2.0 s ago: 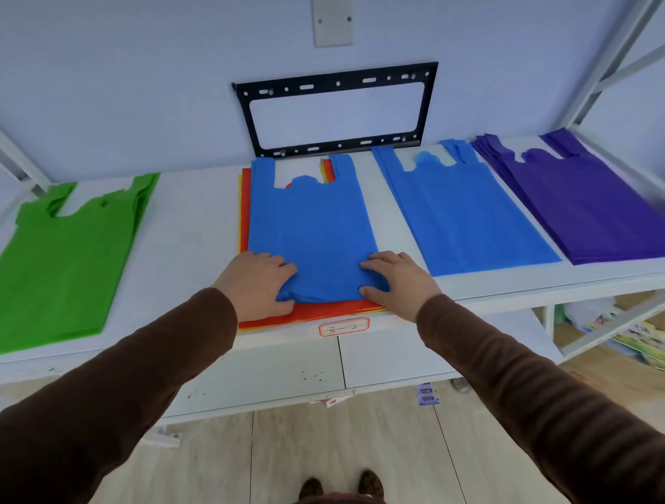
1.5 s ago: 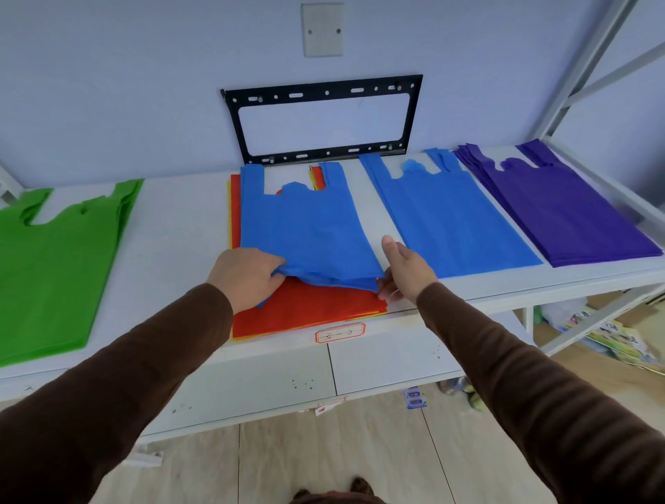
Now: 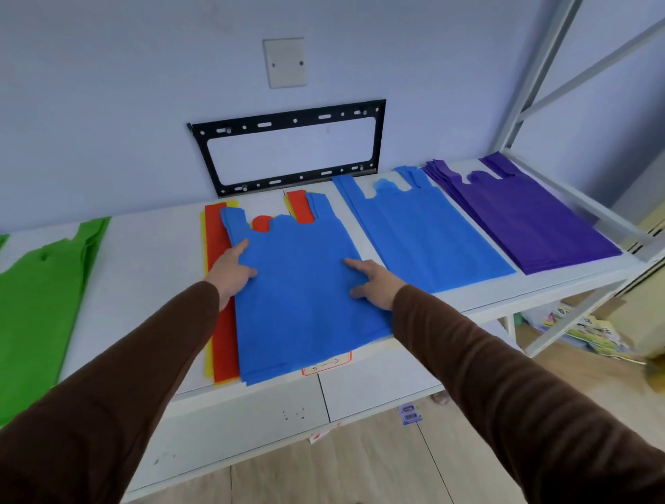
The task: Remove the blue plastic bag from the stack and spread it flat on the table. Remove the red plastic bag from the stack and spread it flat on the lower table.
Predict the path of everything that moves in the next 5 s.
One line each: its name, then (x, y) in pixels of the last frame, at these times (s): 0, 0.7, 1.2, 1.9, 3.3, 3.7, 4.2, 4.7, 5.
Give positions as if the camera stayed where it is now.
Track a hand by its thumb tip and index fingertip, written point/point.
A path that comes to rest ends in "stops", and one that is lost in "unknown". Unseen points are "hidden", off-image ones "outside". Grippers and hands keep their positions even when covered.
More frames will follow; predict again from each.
blue plastic bag: (303, 286) (389, 153) (426, 194) (423, 233) (429, 231) stops
red plastic bag: (226, 327) (226, 327) (226, 327) (226, 327) (226, 327) (273, 284) (274, 283) (269, 269) (271, 267)
left hand: (258, 268)/(248, 239) (341, 123)/(318, 79) (388, 193)/(370, 163) (385, 227)/(364, 198) (231, 367)/(243, 332) (234, 360)/(240, 335) (233, 352)/(235, 340) (216, 322)/(202, 342) (215, 320)/(206, 336)
right hand: (351, 290)/(345, 262) (449, 145)/(446, 112) (481, 214)/(475, 191) (475, 233)/(469, 212) (309, 330)/(313, 328) (284, 361)/(285, 368) (288, 369)/(288, 384) (345, 278)/(335, 307) (356, 265)/(343, 293)

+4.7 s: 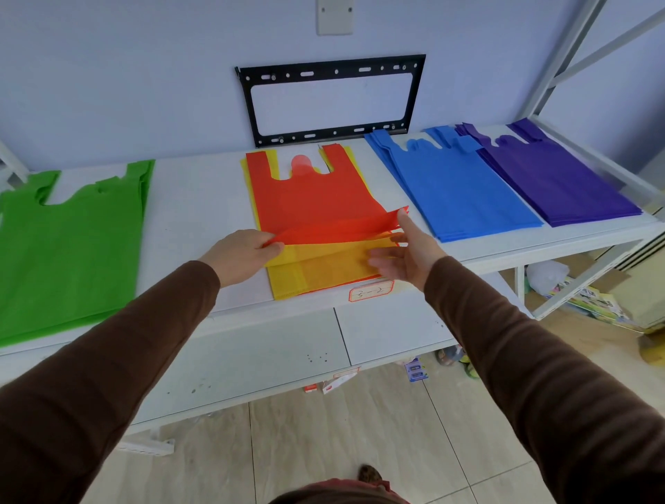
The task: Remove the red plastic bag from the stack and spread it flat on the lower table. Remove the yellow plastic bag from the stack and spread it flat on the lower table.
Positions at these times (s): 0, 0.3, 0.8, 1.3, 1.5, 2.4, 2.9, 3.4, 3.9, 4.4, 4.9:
red plastic bag: (317, 208) (316, 207) (323, 201) (326, 236) (325, 242) outside (187, 373) (180, 348) (185, 353) (210, 372) (210, 372)
left hand: (280, 243)/(266, 261) (277, 242)/(266, 259) (276, 210)/(263, 195) (284, 217)/(276, 192) (280, 221)/(274, 186) outside/(193, 459) (135, 369)/(138, 344) (149, 350)/(143, 321) (151, 350)/(148, 332) (176, 402)/(190, 372) (205, 422)/(224, 377)
right hand: (398, 208)/(382, 239) (407, 199)/(388, 229) (383, 227)/(382, 220) (382, 244)/(370, 230) (370, 251)/(362, 218) outside/(318, 487) (219, 383)/(221, 341) (206, 365)/(212, 337) (220, 371)/(219, 352) (244, 401)/(241, 384) (319, 403)/(312, 373)

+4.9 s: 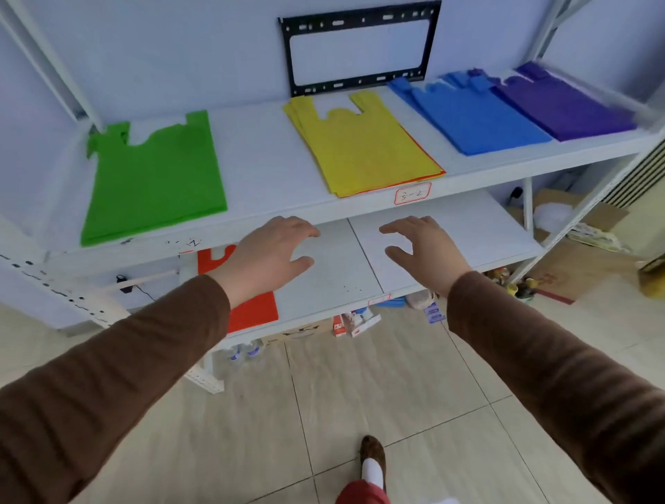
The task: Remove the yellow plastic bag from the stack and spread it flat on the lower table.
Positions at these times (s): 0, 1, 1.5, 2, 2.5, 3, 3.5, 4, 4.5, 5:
yellow plastic bag: (364, 148) (364, 148) (364, 146) (362, 122) (372, 156) (368, 163) (366, 154) (378, 231) (395, 367) (373, 273)
left hand: (313, 256)/(320, 231) (365, 177)/(361, 165) (365, 176)/(362, 163) (320, 127)/(315, 147) (346, 137)/(324, 126) (332, 143)/(317, 122) (334, 137)/(324, 122) (331, 225)/(317, 178) (351, 361)/(335, 317) (338, 268)/(327, 238)
right hand: (391, 246)/(382, 230) (412, 160)/(418, 143) (411, 150)/(418, 124) (419, 126)/(411, 116) (423, 147)/(414, 135) (415, 150)/(405, 137) (416, 150)/(403, 130) (446, 247)/(432, 205) (454, 384)/(437, 340) (416, 278)/(407, 252)

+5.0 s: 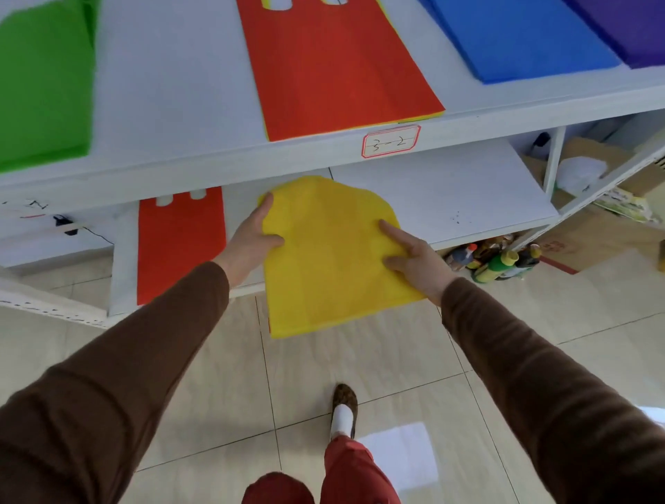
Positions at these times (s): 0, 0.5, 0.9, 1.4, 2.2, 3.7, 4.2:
yellow plastic bag: (332, 249) (353, 243) outside (331, 25) (330, 65) (339, 84) (321, 286)
left hand: (282, 242)/(271, 197) (291, 207)/(304, 166) outside (259, 15)/outside (260, 42)/(251, 19) (284, 65)/(268, 23) (248, 289)/(231, 223)
right hand: (387, 263)/(380, 224) (420, 218)/(407, 164) outside (417, 30)/outside (414, 70)/(406, 37) (413, 109)/(403, 61) (397, 349)/(391, 297)

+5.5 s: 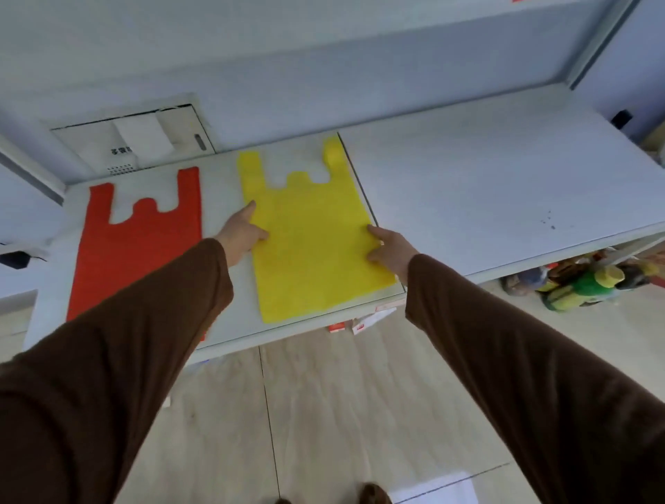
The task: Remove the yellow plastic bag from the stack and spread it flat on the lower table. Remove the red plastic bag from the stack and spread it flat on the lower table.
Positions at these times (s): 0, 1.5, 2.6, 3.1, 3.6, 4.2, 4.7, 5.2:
yellow plastic bag: (315, 239) (350, 227) stops
left hand: (268, 236)/(255, 202) outside outside outside outside unknown
right hand: (374, 260)/(369, 229) outside outside outside outside outside outside outside

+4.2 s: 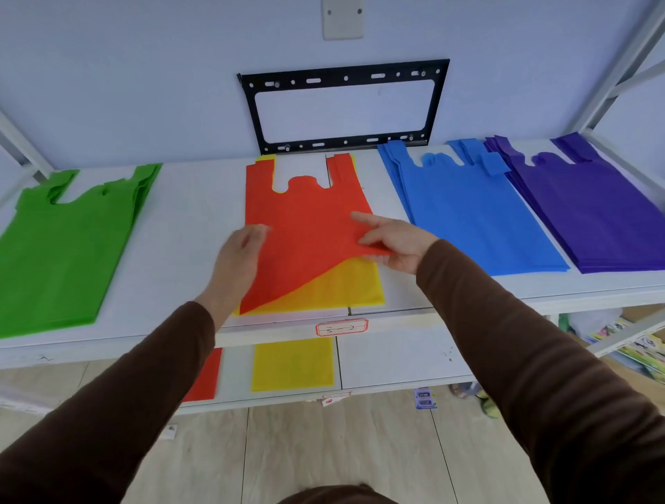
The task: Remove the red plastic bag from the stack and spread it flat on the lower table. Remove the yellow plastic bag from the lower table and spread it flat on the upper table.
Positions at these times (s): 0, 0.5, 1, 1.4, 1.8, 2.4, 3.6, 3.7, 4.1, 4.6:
red plastic bag: (306, 234) (332, 255) (334, 261) (335, 263) (317, 249) outside (136, 346) (145, 333) (175, 353) (175, 354)
left hand: (255, 228)/(264, 231) (282, 232)/(272, 209) (285, 250)/(289, 210) (286, 251)/(283, 213) (251, 229)/(240, 163) (120, 479)/(101, 391) (121, 317)/(108, 329) (126, 312)/(126, 312) (152, 340)/(150, 318) (156, 342)/(154, 321)
right hand: (361, 240)/(353, 216) (398, 266)/(382, 250) (386, 265)/(378, 239) (380, 265)/(376, 236) (374, 278)/(374, 229) outside (178, 348)/(183, 318) (187, 345)/(190, 314) (206, 364)/(213, 343) (210, 366)/(214, 346)

